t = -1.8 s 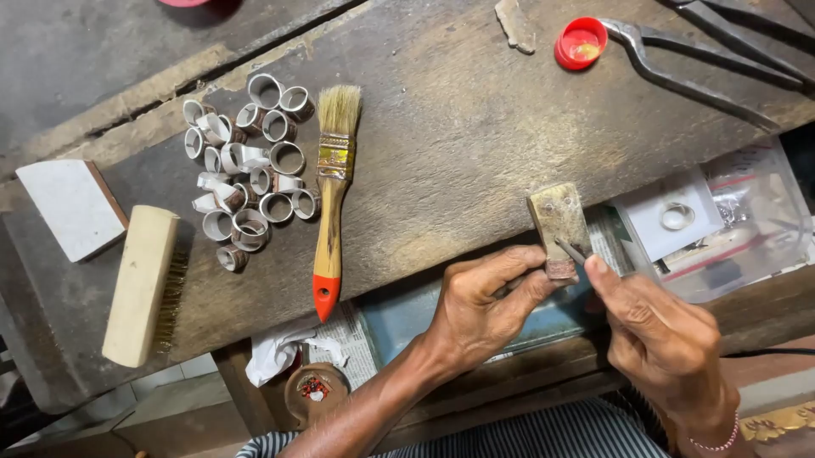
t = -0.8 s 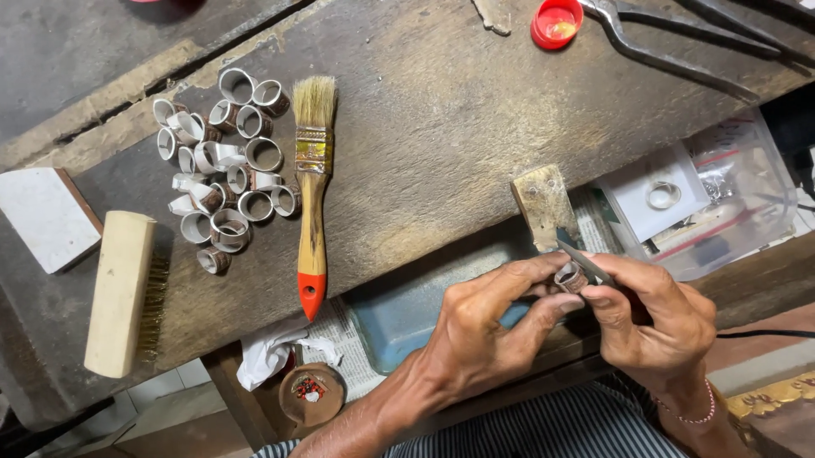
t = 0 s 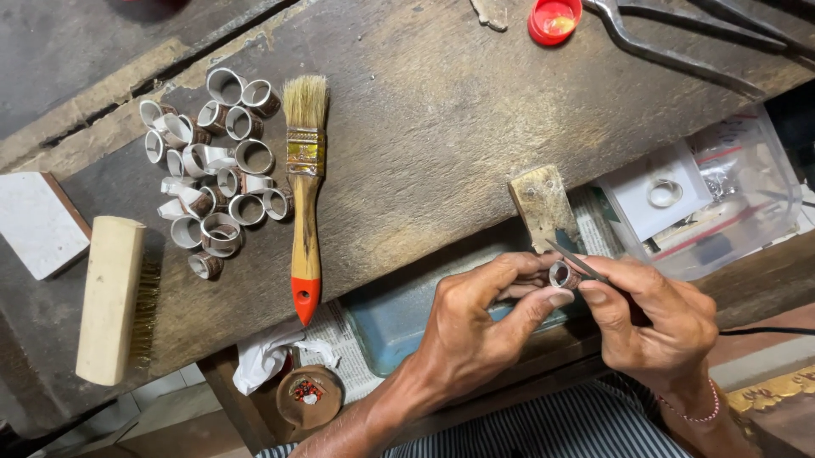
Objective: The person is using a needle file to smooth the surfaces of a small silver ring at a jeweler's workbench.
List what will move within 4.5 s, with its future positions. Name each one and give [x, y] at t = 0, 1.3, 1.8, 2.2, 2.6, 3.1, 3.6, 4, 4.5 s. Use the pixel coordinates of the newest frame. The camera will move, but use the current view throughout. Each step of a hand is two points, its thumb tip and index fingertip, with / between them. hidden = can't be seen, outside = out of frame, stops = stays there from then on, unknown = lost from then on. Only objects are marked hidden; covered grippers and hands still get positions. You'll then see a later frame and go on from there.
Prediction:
small silver ring: [564, 275] [559, 283] [563, 288] [562, 284] [561, 285] [558, 286] [560, 284] [562, 285] [559, 293]
needle file: [581, 263] [582, 269] [587, 279] [587, 289] [582, 293] [581, 289] [581, 278] [581, 277] [577, 282]
left hand: [564, 301]/[561, 258] [564, 304]/[561, 262] [559, 306]/[564, 269] [554, 304]/[566, 259] [561, 309]/[567, 262] [559, 308]/[567, 266] [563, 309]/[563, 265] [565, 310]/[565, 270] [560, 306]/[557, 279]
right hand: [589, 283]/[591, 259] [588, 282]/[593, 264] [591, 290]/[600, 272] [584, 291]/[595, 279] [582, 294]/[589, 282] [585, 294]/[589, 280] [587, 290]/[591, 273] [593, 289]/[589, 276] [587, 294]/[585, 270]

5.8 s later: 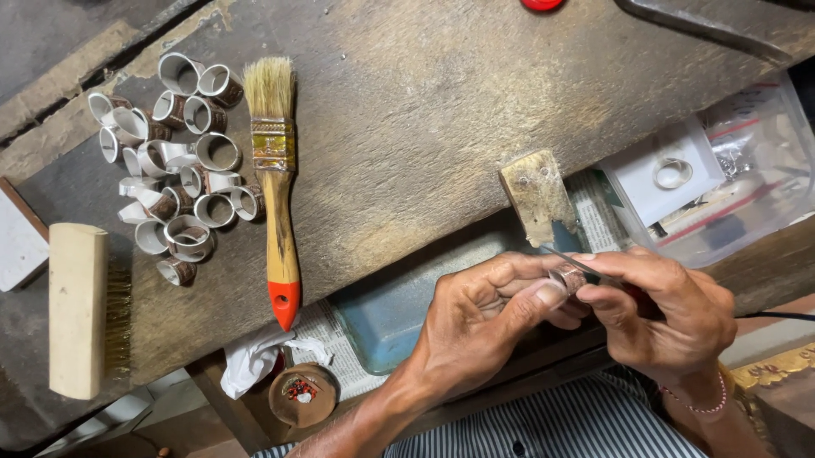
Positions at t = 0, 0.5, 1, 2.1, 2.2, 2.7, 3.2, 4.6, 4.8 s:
small silver ring: [568, 279] [543, 262] [538, 252] [541, 262] [543, 263] [537, 254] stops
needle file: [577, 265] [571, 246] [566, 233] [561, 231] [560, 231] [561, 230] [551, 260] [542, 252] [558, 258]
left hand: [555, 294]/[572, 270] [548, 299]/[536, 260] [548, 277]/[536, 230] [554, 289]/[531, 247] [552, 289]/[529, 245] [552, 272]/[529, 239] [533, 261]/[524, 244] stops
right hand: [585, 292]/[599, 261] [614, 276]/[599, 251] [597, 273]/[596, 249] [596, 267]/[587, 241] [589, 270]/[587, 241] [588, 266]/[588, 238] [621, 287]/[581, 271] [660, 262]/[572, 250] [676, 274]/[599, 260]

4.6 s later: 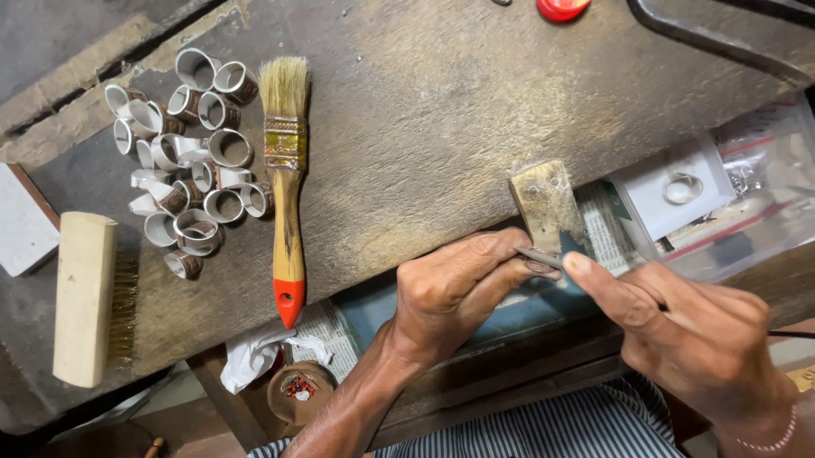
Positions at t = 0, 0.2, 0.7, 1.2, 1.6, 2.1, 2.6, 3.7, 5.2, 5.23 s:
needle file: [546, 260] [562, 266] [546, 253] [562, 265] [617, 244] [554, 260] [563, 271] [547, 268] [531, 255] [532, 254]
left hand: [534, 266]/[530, 249] [535, 264]/[533, 251] [542, 262]/[546, 254] [540, 264]/[533, 252] [541, 269]/[537, 258] [542, 267]/[538, 253] [541, 265]/[536, 254] [539, 266]/[530, 253] stops
right hand: [664, 274]/[576, 258] [679, 287]/[604, 270] [643, 270]/[579, 253] [681, 290]/[597, 271] [683, 287]/[662, 264] [666, 280]/[586, 263] [673, 291]/[599, 276] [657, 286]/[582, 269] [635, 271]/[567, 257] [631, 273]/[569, 258]

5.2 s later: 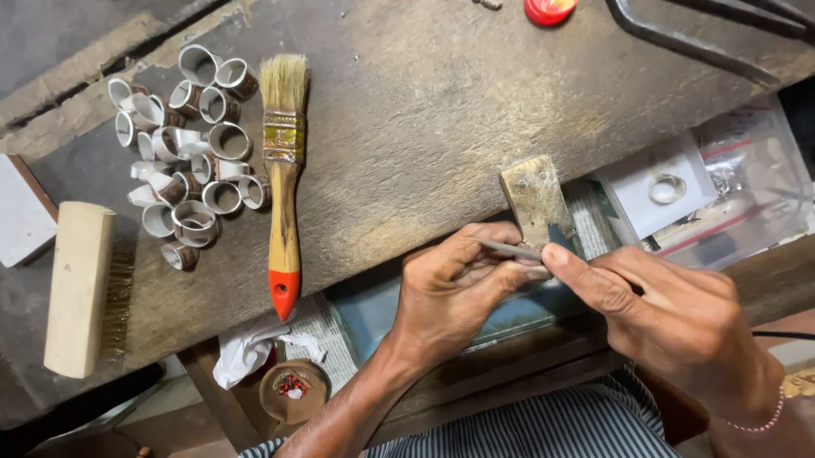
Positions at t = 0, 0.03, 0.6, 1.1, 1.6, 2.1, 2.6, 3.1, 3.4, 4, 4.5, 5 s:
needle file: [518, 251] [519, 250] [523, 252] [519, 256] [518, 256] [526, 260] [513, 252] [529, 258] [534, 258] [526, 247] [551, 255] [535, 252]
left hand: [529, 273]/[519, 247] [529, 275]/[520, 245] [528, 269]/[536, 258] [527, 272]/[532, 248] [522, 271]/[525, 246] [522, 270]/[525, 245] [523, 267]/[525, 241] [524, 271]/[528, 247] [522, 268]/[522, 245] [524, 268]/[532, 253] [524, 267]/[529, 248] [525, 272]/[535, 256]
right hand: [617, 266]/[553, 251] [614, 267]/[554, 252] [602, 281]/[560, 255] [611, 276]/[558, 259] [621, 271]/[557, 256] [613, 277]/[568, 258] [604, 275]/[549, 255] [620, 271]/[564, 256] [625, 273]/[572, 260] [619, 268]/[560, 251] [625, 277]/[589, 256] [627, 270]/[570, 254]

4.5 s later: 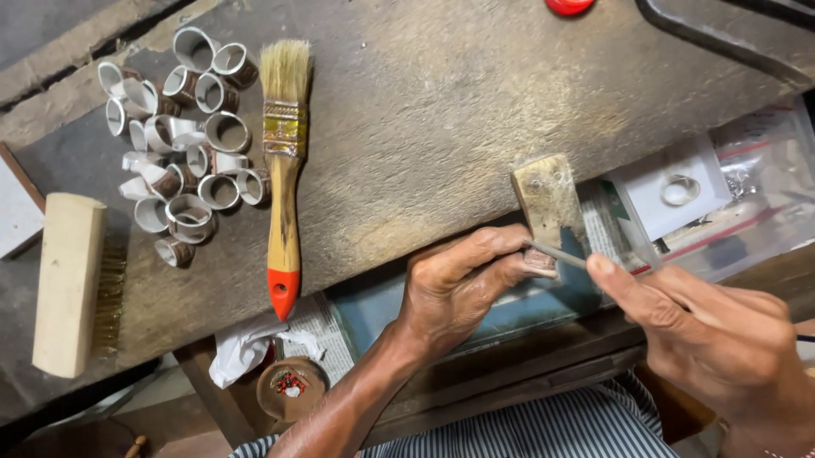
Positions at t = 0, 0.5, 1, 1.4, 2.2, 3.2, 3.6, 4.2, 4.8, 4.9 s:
needle file: [563, 256] [547, 252] [556, 262] [545, 256] [525, 256] [527, 257] [527, 260] [527, 252] [531, 244] [535, 245]
left hand: [535, 268]/[541, 248] [536, 273]/[548, 256] [528, 270]/[536, 247] [528, 271]/[540, 246] [530, 276]/[537, 250] [532, 276]/[538, 250] [528, 277]/[533, 252] [532, 272]/[538, 256] [540, 272]/[549, 261] [541, 272]/[552, 261]
right hand: [640, 280]/[604, 258] [643, 273]/[585, 255] [662, 279]/[594, 267] [637, 281]/[587, 262] [618, 278]/[562, 259] [602, 287]/[570, 259] [621, 293]/[569, 262] [593, 281]/[567, 249] [615, 259]/[567, 248] [596, 259]/[568, 247]

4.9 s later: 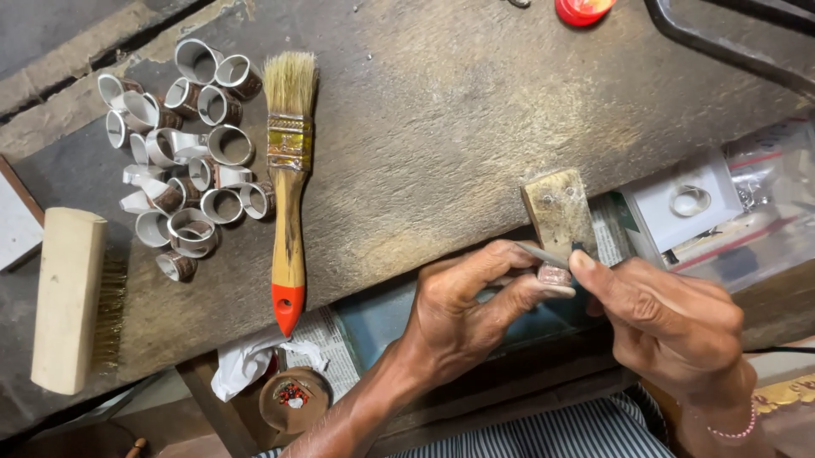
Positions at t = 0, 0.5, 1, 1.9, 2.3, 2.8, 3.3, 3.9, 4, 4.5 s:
small silver ring: [554, 275] [556, 275] [563, 288] [582, 296] [576, 297] [577, 293] [571, 290] [568, 292] [569, 295] [577, 303]
needle file: [546, 257] [550, 253] [556, 264] [572, 273] [564, 269] [574, 270] [567, 268] [571, 265] [569, 273] [562, 295]
left hand: [555, 286]/[565, 275] [559, 297]/[559, 282] [573, 311]/[567, 290] [577, 317]/[578, 293] [583, 326]/[582, 294] [579, 333]/[571, 284] [579, 326]/[563, 286] [575, 326]/[555, 284] [580, 330]/[556, 284] [584, 353]/[564, 292]
right hand: [609, 272]/[581, 260] [610, 269]/[583, 258] [608, 302]/[601, 265] [612, 292]/[615, 275] [600, 288]/[607, 271] [610, 290]/[615, 271] [604, 290]/[611, 273] [610, 287]/[615, 272] [613, 295]/[611, 278] [602, 312]/[597, 297]

